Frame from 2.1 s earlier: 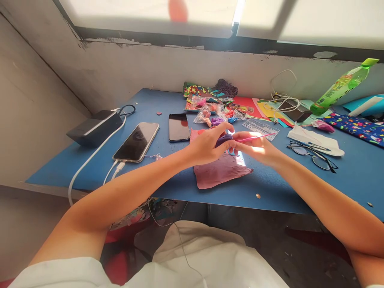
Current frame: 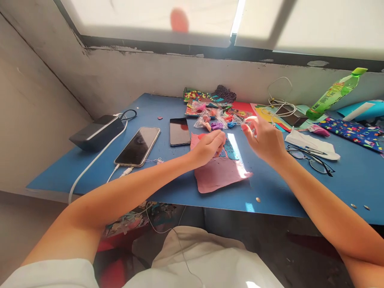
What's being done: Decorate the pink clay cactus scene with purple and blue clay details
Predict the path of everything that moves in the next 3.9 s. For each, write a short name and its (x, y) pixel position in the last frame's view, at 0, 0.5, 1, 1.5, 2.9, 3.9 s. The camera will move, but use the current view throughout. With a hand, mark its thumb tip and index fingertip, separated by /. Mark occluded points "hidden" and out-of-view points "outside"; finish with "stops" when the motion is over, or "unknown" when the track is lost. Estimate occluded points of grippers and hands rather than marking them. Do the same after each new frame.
pink sculpting stick: (260, 142) (268, 145) stops
smartphone in pale case with charm: (139, 146) (139, 146) (139, 146) (139, 146) (128, 156) (128, 158)
white charging cable: (127, 172) (127, 172) hidden hidden (118, 171) (118, 169)
left hand: (227, 131)/(222, 146) (219, 111)/(236, 152) outside/(159, 57) unknown
right hand: (241, 128)/(242, 124) (230, 124)/(220, 125) (161, 190)/(156, 181) (118, 175)/(128, 182) (146, 160)/(117, 154) (145, 162)/(121, 161)

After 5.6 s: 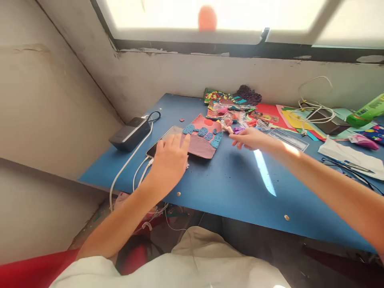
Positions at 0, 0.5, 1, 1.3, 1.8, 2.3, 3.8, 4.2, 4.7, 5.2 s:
blue-purple clay lump: hidden (257, 161) (292, 154) hidden hidden hidden hidden (282, 162) (268, 164) (264, 162)
pink clay cactus scene: (203, 137) (226, 153) (247, 169) stops
left hand: (187, 155)/(192, 140) (236, 179)/(233, 175) (266, 196)/(255, 196) (276, 167)/(260, 175) (260, 147)/(247, 156) (197, 128)/(195, 134) (197, 128)/(185, 141) (255, 169)/(240, 181) (221, 137)/(211, 150) (201, 126)/(200, 135)
right hand: (227, 138)/(235, 147) (237, 149)/(253, 160) (269, 151)/(283, 164) (273, 136)/(259, 126) (261, 155)/(261, 160) (261, 154)/(258, 159) (269, 156)/(269, 163) (277, 159)/(273, 153) (272, 149)/(266, 157) (273, 146)/(266, 156)

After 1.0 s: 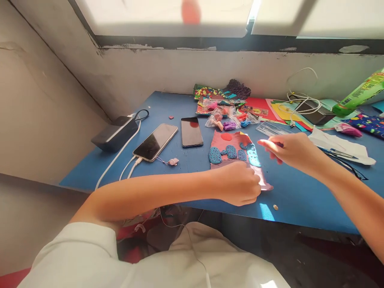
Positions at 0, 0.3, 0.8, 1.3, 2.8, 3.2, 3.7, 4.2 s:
blue-purple clay lump: (277, 145) hidden hidden hidden hidden (267, 152) (255, 156) (251, 154)
left hand: (253, 188)/(243, 189) (263, 158)/(249, 167) (247, 139)/(235, 149) (183, 124)/(182, 130) (183, 123)/(172, 138) (241, 162)/(227, 174) (207, 131)/(198, 145) (188, 121)/(188, 131)
right hand: (256, 143)/(270, 155) (259, 128)/(245, 119) (250, 148)/(250, 153) (250, 147)/(247, 152) (257, 148)/(256, 155) (263, 150)/(258, 144) (258, 141)/(253, 150) (260, 137)/(253, 149)

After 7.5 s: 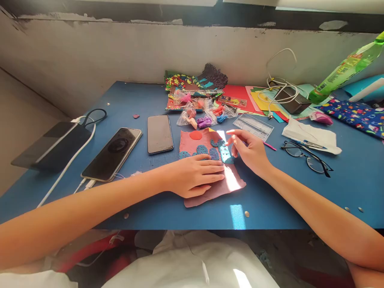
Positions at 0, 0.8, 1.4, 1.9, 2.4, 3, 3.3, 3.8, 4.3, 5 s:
blue-purple clay lump: hidden hidden hidden hidden hidden hidden hidden hidden (231, 177) (219, 175)
left hand: (209, 185)/(223, 182) (217, 185)/(222, 172) (218, 183)/(221, 172) (214, 179)/(217, 172) (213, 176)/(208, 176) (212, 174)/(207, 176) (211, 173)/(205, 177) (211, 174)/(205, 177) (219, 179)/(220, 181) (215, 171)/(203, 182)
right hand: (229, 135)/(227, 136) (225, 151)/(243, 162) (216, 164)/(229, 175) (214, 169)/(216, 169) (235, 160)/(212, 155) (240, 165)/(222, 165) (240, 164)/(230, 172) (235, 166)/(237, 178) (226, 174)/(217, 174) (213, 195)/(208, 166)

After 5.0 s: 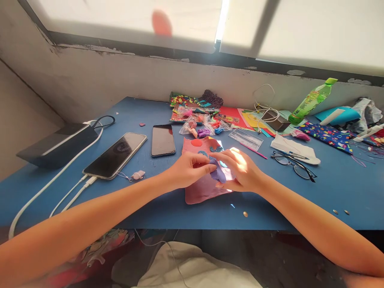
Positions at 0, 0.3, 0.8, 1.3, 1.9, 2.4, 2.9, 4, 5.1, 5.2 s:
blue-purple clay lump: (220, 169) (221, 168) (236, 142) (252, 131) (243, 134) (240, 132) hidden hidden hidden hidden
bag of bright pink clay: (187, 113) (187, 113) (187, 113) (187, 113) (192, 112) (194, 107) (234, 153) stops
clear bag of dark clay: (226, 126) (226, 126) (226, 126) hidden hidden hidden hidden hidden (216, 125) (216, 123)
left hand: (216, 166)/(205, 177) (213, 156)/(202, 173) (182, 127)/(179, 142) (184, 112)/(178, 109) (188, 116)/(189, 112) (191, 115)/(190, 107) (236, 139)/(236, 133) (198, 122)/(194, 119) (211, 122)/(213, 120) (212, 115)/(212, 115)
right hand: (215, 186)/(211, 159) (217, 174)/(222, 169) (238, 143)/(231, 143) (243, 133)/(245, 129) (239, 135)/(238, 133) (233, 131)/(237, 136) (251, 131)/(252, 133) (246, 145)/(241, 136) (237, 138)/(232, 140) (237, 139)/(232, 140)

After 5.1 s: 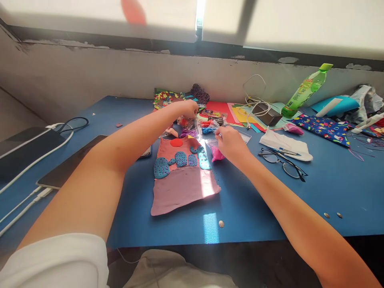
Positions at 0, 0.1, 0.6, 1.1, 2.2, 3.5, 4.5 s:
clear bag of dark clay: (199, 122) (198, 120) (186, 117) (183, 146) (184, 142) hidden hidden
left hand: (193, 119)/(197, 117) (194, 112)/(194, 111) (186, 117)/(177, 112) (187, 145)/(188, 140) (187, 146)/(188, 149) unknown
right hand: (219, 136)/(214, 138) (219, 137)/(214, 138) (194, 131)/(197, 140) (180, 143)/(195, 151) (187, 156)/(190, 150) (226, 141)/(228, 138) (231, 137)/(233, 131)

